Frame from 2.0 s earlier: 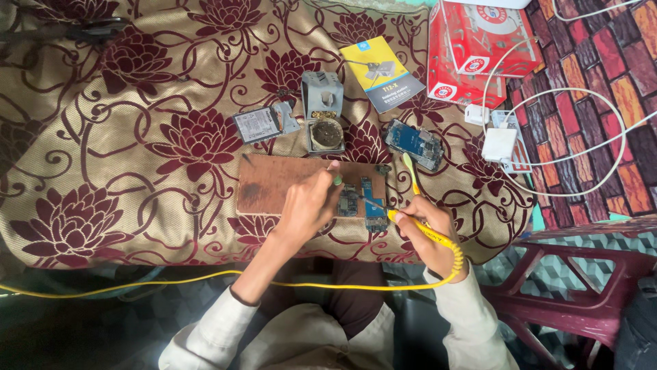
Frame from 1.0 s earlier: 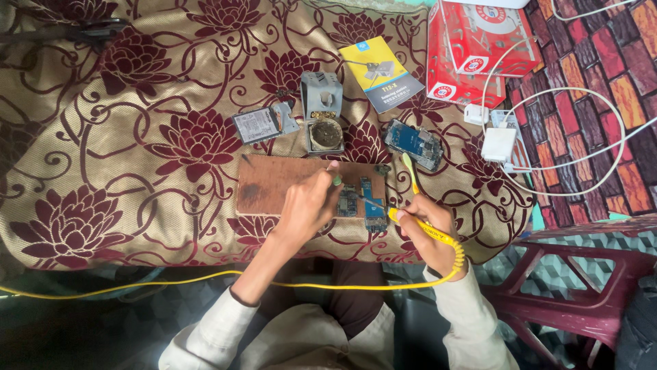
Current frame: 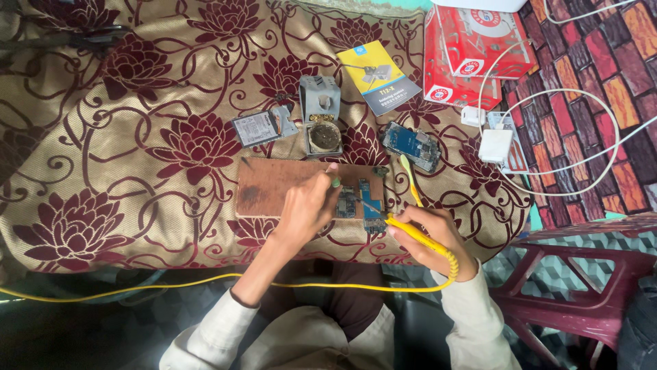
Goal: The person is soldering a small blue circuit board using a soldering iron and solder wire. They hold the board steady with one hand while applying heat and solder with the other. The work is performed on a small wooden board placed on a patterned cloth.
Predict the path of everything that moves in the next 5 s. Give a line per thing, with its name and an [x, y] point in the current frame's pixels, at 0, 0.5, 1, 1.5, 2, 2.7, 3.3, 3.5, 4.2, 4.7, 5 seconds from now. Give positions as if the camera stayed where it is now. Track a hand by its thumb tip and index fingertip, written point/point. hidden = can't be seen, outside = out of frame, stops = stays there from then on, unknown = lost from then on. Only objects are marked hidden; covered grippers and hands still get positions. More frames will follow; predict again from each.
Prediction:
yellow soldering iron: [401, 226] [407, 225] [398, 229] [383, 243] [377, 246] [388, 234] stops
right hand: [392, 231]/[400, 227] [401, 231]/[407, 223] [394, 240]/[391, 232] [380, 256]/[374, 239] [372, 254]/[374, 245] [382, 236]/[385, 233] stops

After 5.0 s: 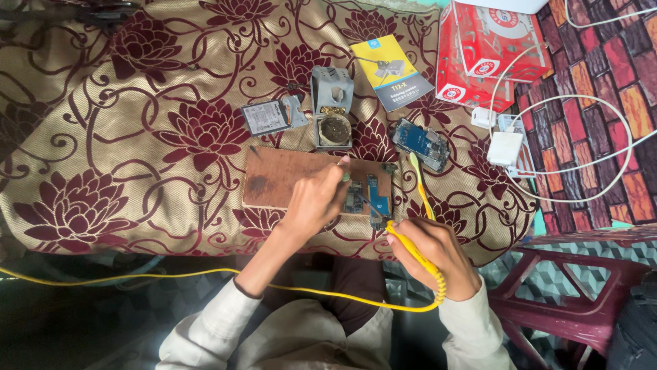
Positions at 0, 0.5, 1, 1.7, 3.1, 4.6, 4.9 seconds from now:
yellow soldering iron: [397, 233] [396, 235] [397, 236] [406, 232] [408, 234] [417, 223] [418, 222]
right hand: [393, 238]/[396, 232] [391, 239]/[394, 233] [392, 240]/[398, 238] [399, 235]/[405, 233] [400, 239]/[407, 236] [412, 225]/[419, 224] [413, 224]/[421, 224]

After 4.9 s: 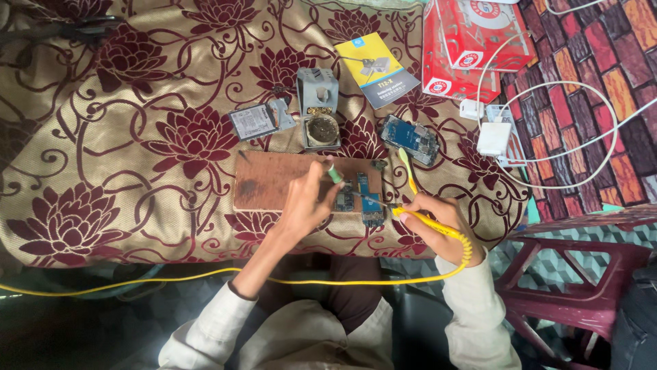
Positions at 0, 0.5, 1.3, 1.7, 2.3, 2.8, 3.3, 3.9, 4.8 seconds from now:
yellow soldering iron: [410, 215] [409, 214] [407, 214] [409, 215] [408, 190] [364, 148] [369, 146] [368, 137] [382, 143]
right hand: [404, 217]/[413, 216] [404, 217]/[412, 217] [402, 217]/[410, 218] [404, 219]/[411, 220] [405, 191]/[405, 190] [361, 148]/[365, 148] [367, 146]/[370, 146] [363, 136]/[368, 138] [380, 144]/[381, 143]

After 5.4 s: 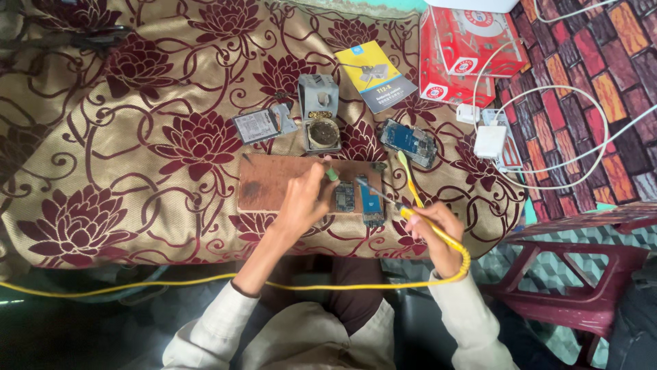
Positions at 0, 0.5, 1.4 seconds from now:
yellow soldering iron: [414, 217] [401, 233] [403, 233]
right hand: [414, 219]/[413, 216] [397, 240]/[400, 231] [398, 236]/[401, 230]

